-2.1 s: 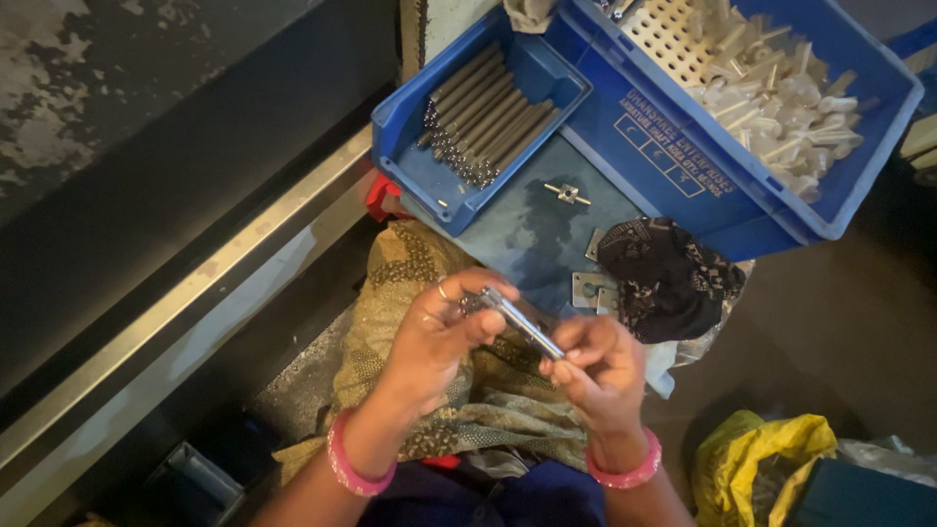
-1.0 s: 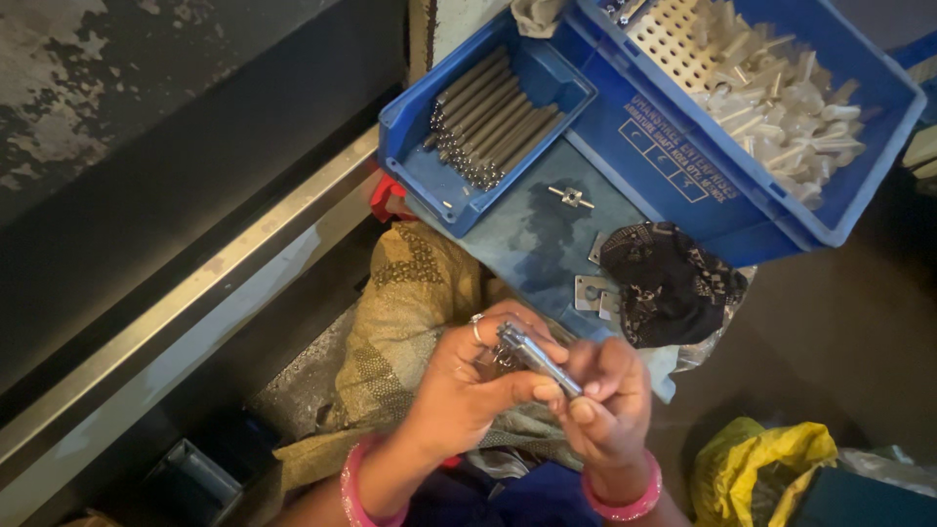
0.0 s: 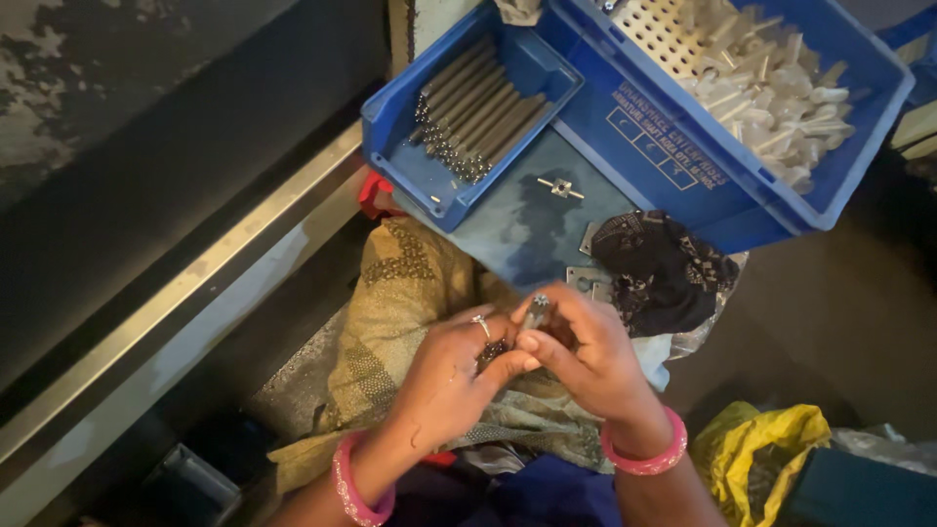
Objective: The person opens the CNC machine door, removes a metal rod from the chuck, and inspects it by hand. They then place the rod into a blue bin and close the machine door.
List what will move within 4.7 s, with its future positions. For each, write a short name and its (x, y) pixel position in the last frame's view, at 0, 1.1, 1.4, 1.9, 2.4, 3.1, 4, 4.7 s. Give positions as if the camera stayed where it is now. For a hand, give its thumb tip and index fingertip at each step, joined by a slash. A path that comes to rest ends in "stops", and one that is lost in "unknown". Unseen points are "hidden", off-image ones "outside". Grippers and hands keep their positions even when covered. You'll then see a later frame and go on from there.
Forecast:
shiny machined steel shaft: (536, 313) (647, 318) (655, 331) (613, 307) (491, 242) (493, 223) (382, 319) (297, 344)
left hand: (542, 360)/(523, 345) (451, 384)/(469, 379) (767, 133)/outside (613, 348)/(616, 282) (488, 259)/(486, 217) (486, 227)/(489, 208) (223, 342)/(220, 318) (250, 378)/(213, 347)
right hand: (527, 334)/(528, 312) (701, 300)/(681, 294) (701, 313)/(683, 311) (648, 313)/(641, 304) (507, 263)/(513, 258) (504, 241)/(510, 243) (417, 329)/(435, 319) (397, 334)/(395, 293)

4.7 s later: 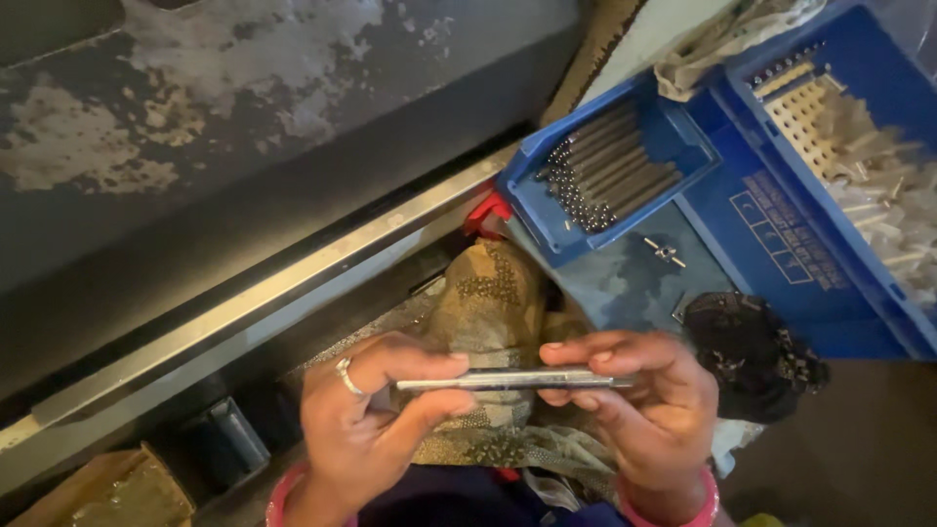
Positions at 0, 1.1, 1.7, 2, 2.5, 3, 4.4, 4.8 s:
shiny machined steel shaft: (512, 381) (490, 389) (492, 397) (493, 400) (488, 406) (492, 402) (511, 397) (510, 396)
left hand: (470, 398)/(452, 364) (441, 408)/(417, 371) (449, 406)/(414, 396) (450, 408)/(412, 406) (435, 403)/(404, 424) (451, 418)/(418, 410) (469, 410)/(443, 390) (462, 401)/(450, 400)
right hand: (592, 395)/(603, 361) (573, 393)/(569, 361) (576, 395)/(571, 361) (580, 399)/(571, 361) (566, 406)/(563, 366) (564, 403)/(561, 368) (549, 410)/(551, 378) (549, 405)/(551, 372)

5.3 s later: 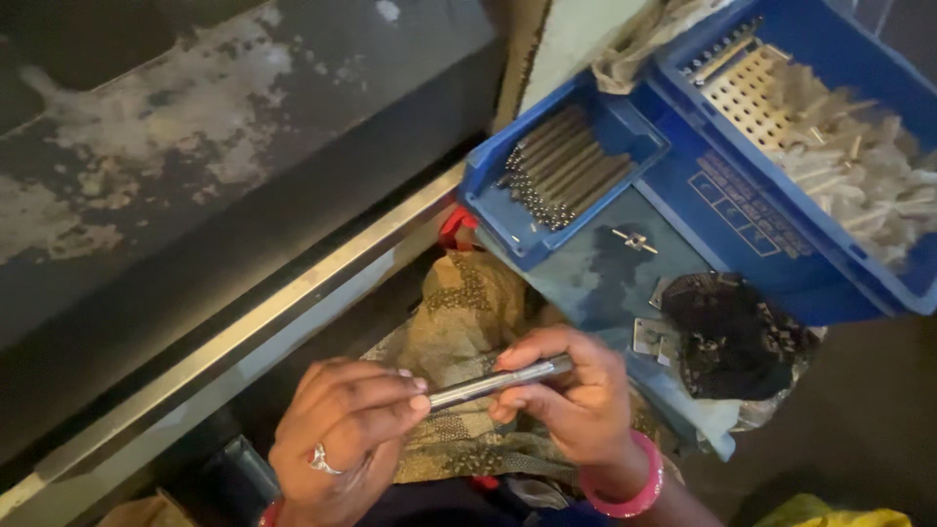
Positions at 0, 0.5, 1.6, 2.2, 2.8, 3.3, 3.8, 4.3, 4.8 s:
shiny machined steel shaft: (480, 388) (576, 400) (738, 350) (653, 395) (615, 397) (588, 402) (579, 409) (607, 418) (726, 404)
slotted metal gauge plate: (650, 337) (650, 337) (665, 372) (613, 381) (579, 373) (582, 387) (587, 400) (615, 408) (670, 360)
left hand: (432, 398)/(415, 405) (568, 422)/(563, 400) (660, 399)/(663, 358) (603, 347)/(610, 365) (566, 332)/(580, 350) (570, 338)/(580, 361) (587, 356)/(588, 380) (619, 364)/(617, 386) (678, 343)/(673, 345)
right hand: (512, 390)/(514, 361) (566, 407)/(564, 384) (743, 364)/(747, 356) (669, 406)/(668, 392) (643, 421)/(651, 404) (608, 416)/(611, 401) (598, 411)/(608, 413) (591, 437)/(608, 407) (702, 411)/(695, 404)

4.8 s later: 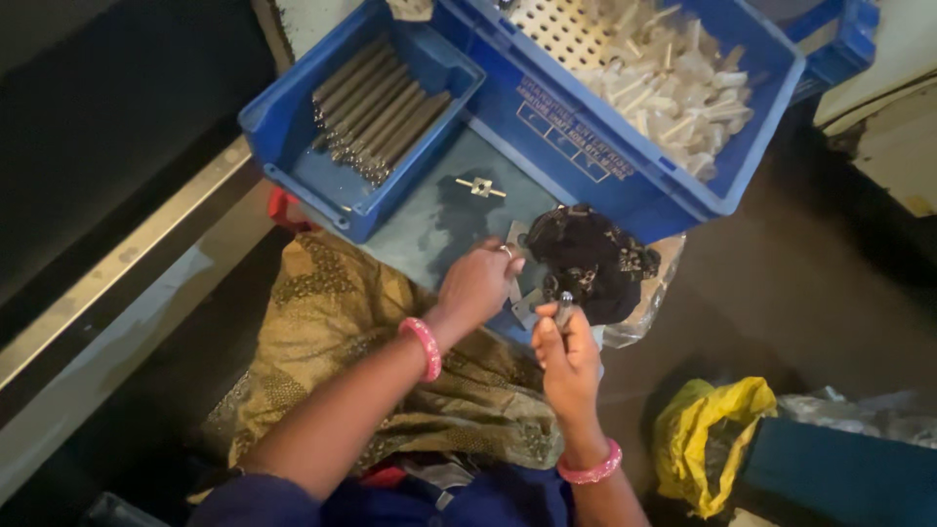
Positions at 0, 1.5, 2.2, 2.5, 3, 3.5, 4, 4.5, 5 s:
shiny machined steel shaft: (564, 309) (484, 336) (599, 320) (589, 316) (556, 302) (508, 337) (505, 341) (515, 351) (569, 356)
keyhole metal gauge plate: (518, 237) (492, 333) (514, 246) (512, 234) stops
notched metal gauge plate: (529, 309) (529, 309) (519, 305) (515, 303) (507, 300) (500, 332) (497, 334) (510, 346) (502, 313)
left hand: (516, 259)/(514, 262) (492, 285)/(497, 312) (534, 300)/(526, 283) (536, 324)/(527, 306) (508, 273)/(520, 290) (500, 290)/(510, 317) (500, 295)/(498, 317) (517, 305)/(511, 320) (507, 275)/(503, 294)
right hand: (543, 322)/(537, 317) (497, 357)/(512, 344) (583, 325)/(582, 319) (593, 324)/(597, 311) (554, 330)/(551, 311) (511, 349)/(509, 343) (511, 355)/(499, 353) (524, 372)/(497, 343) (536, 330)/(543, 350)

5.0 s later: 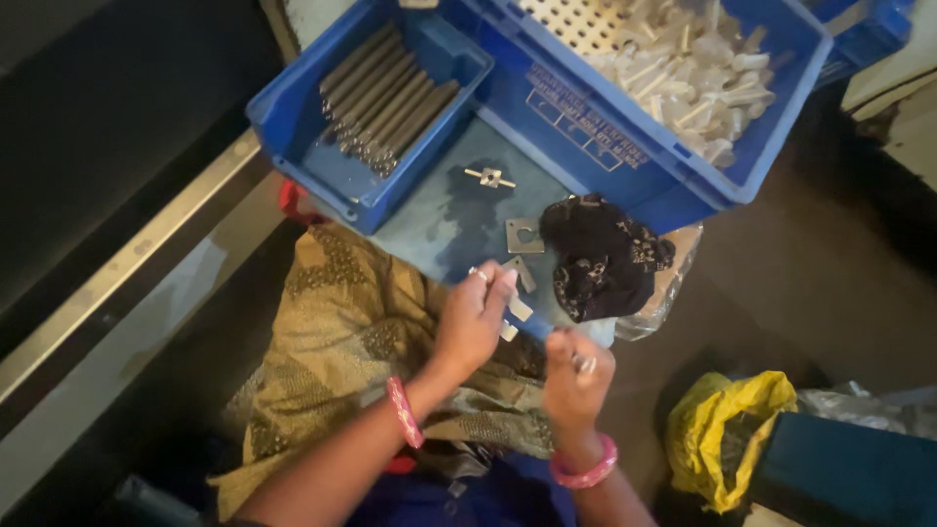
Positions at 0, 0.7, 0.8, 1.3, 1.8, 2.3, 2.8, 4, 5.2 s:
shiny machined steel shaft: (580, 362) (650, 289) (647, 289) (601, 282) (554, 308) (473, 315) (479, 317) (521, 321) outside
notched metal gauge plate: (511, 316) hidden hidden hidden (548, 267) stops
long-slot metal snap gauge: hidden (575, 242) (575, 242) (508, 253) (436, 264) (428, 289) (425, 311) (470, 303) hidden
black patterned cloth: (603, 256) (613, 281) (611, 282) (612, 279) (598, 235) stops
left hand: (516, 278)/(512, 297) (543, 272)/(544, 254) (556, 265)/(554, 243) (561, 248)/(560, 234) (422, 237)/(442, 242) (404, 252)/(432, 259) (409, 261)/(432, 288) (465, 274)/(467, 286) (481, 133)/(457, 79)
right hand: (546, 334)/(553, 355) (621, 286)/(630, 279) (622, 289)/(628, 283) (594, 283)/(608, 270) (555, 315)/(555, 298) (499, 339)/(507, 313) (515, 331)/(512, 312) (492, 342)/(502, 324) outside

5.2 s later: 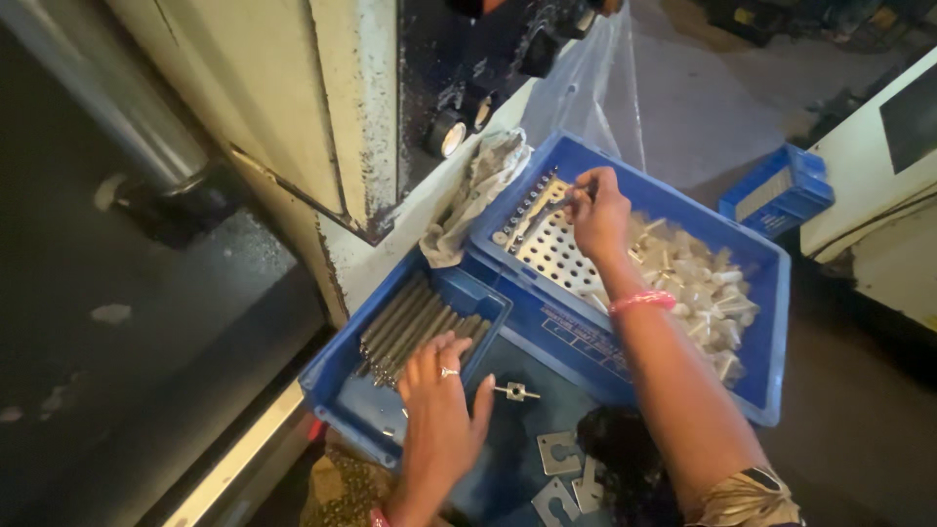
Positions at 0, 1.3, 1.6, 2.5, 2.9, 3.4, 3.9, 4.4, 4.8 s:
dull steel rod: hidden hidden hidden (388, 305) (378, 316) outside (498, 521) (517, 361) (505, 359)
left hand: (490, 377)/(463, 336) (437, 357)/(423, 329) (390, 377)/(374, 351) (335, 432)/(328, 415) (332, 449)/(327, 434) outside outside outside outside
right hand: (576, 191)/(579, 184) (539, 213)/(536, 205) (491, 222)/(491, 213) (400, 317)/(383, 300) (395, 319)/(390, 305) (461, 525)/(456, 494) (552, 498)/(546, 485) (514, 359)/(518, 352) (514, 358)/(508, 356)

